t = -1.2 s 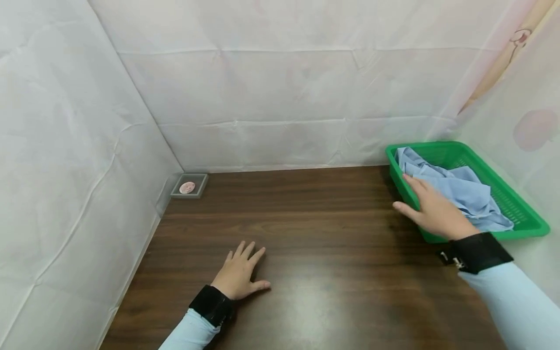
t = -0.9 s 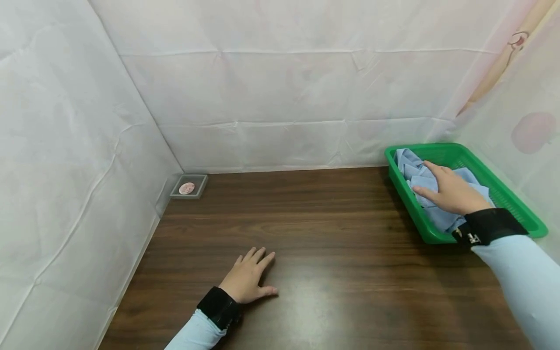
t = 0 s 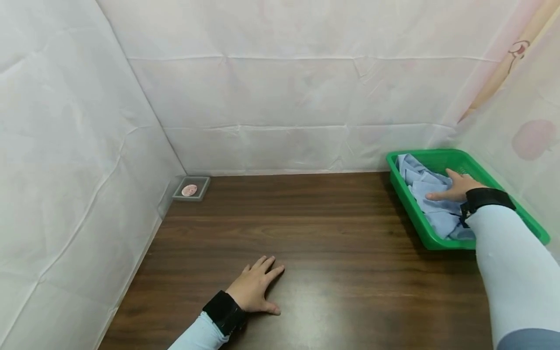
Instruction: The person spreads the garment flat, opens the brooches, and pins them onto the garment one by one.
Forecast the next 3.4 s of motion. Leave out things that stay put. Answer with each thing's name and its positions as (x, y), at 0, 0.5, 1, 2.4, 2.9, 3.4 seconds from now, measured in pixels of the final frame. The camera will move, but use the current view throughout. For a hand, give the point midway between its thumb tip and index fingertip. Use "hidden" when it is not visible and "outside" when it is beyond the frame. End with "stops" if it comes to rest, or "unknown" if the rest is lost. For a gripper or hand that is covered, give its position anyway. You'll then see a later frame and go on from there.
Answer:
right hand: (442, 182) (433, 193) (426, 198) unknown

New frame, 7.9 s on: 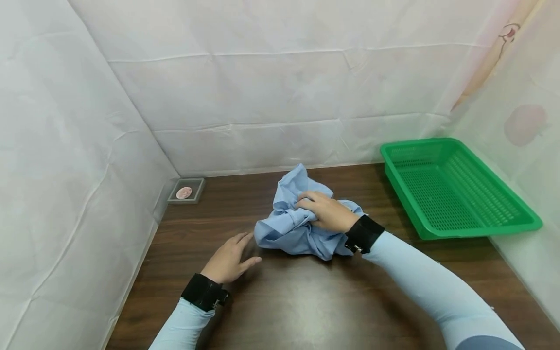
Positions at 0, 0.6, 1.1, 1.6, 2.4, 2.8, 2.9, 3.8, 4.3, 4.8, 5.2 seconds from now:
light blue shirt: (303, 220) (304, 226) (308, 224) (309, 223) (301, 226) (301, 223) (299, 220) (296, 196) (304, 205) (313, 228) (305, 238)
left hand: (255, 248) (259, 244) (255, 234) (265, 227) (273, 235) (271, 230) (270, 229) (269, 216) (278, 209) (279, 212) (273, 213)
right hand: (301, 215) (304, 215) (349, 189) (340, 202) (320, 213) (317, 211) (317, 210) (320, 194) (323, 188) (329, 202) (322, 213)

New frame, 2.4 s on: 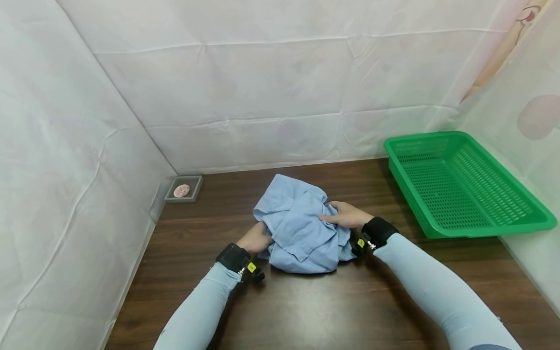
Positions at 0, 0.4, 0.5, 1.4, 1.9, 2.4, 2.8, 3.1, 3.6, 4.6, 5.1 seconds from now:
light blue shirt: (302, 226) (302, 223) (300, 220) (297, 195) (306, 205) (315, 230) (307, 240) (304, 250) (303, 251) (301, 253) (302, 258)
left hand: (273, 235) (271, 231) (270, 230) (269, 217) (278, 209) (279, 213) (273, 213) (268, 206) (268, 209) (273, 215) (286, 212)
right hand: (323, 212) (319, 210) (319, 209) (322, 192) (325, 187) (332, 202) (325, 213) (322, 232) (323, 240) (310, 232) (282, 245)

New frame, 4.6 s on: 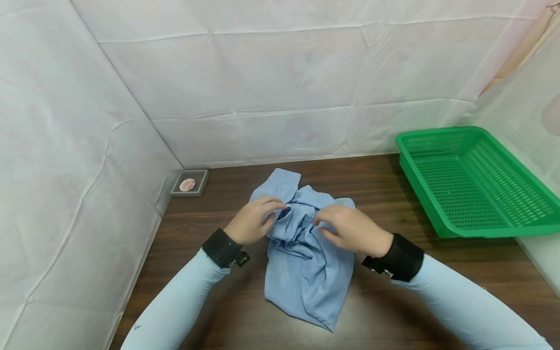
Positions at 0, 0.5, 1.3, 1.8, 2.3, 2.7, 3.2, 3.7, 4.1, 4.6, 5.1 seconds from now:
light blue shirt: (307, 250) (308, 255) (307, 257) (308, 255) (306, 249) (309, 246) (310, 247) (314, 257) (318, 262) stops
left hand: (279, 211) (292, 207) (281, 213) (276, 206) (266, 196) (264, 190) (264, 187) (271, 203) (275, 213) (278, 206) (284, 212)
right hand: (317, 229) (288, 241) (290, 252) (298, 236) (316, 210) (321, 195) (330, 191) (346, 194) (357, 209) (332, 220) (331, 203)

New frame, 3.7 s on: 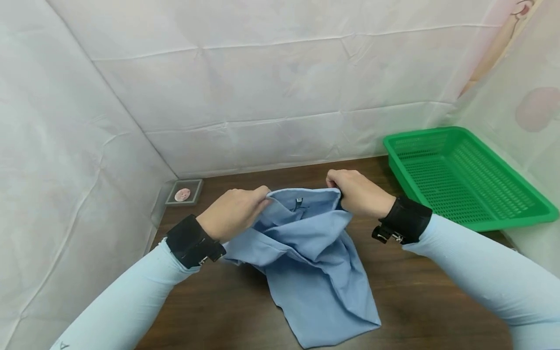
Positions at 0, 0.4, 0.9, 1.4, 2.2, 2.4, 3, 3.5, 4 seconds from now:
light blue shirt: (311, 258) (315, 263) (316, 264) (315, 262) (315, 262) (315, 262) (316, 263) (316, 268) hidden
left hand: (266, 207) (271, 216) (274, 211) (279, 216) (266, 212) (257, 220) (248, 244) (243, 259) unknown
right hand: (339, 195) (350, 210) (327, 222) (325, 205) (325, 198) (337, 199) (342, 222) (343, 237) unknown

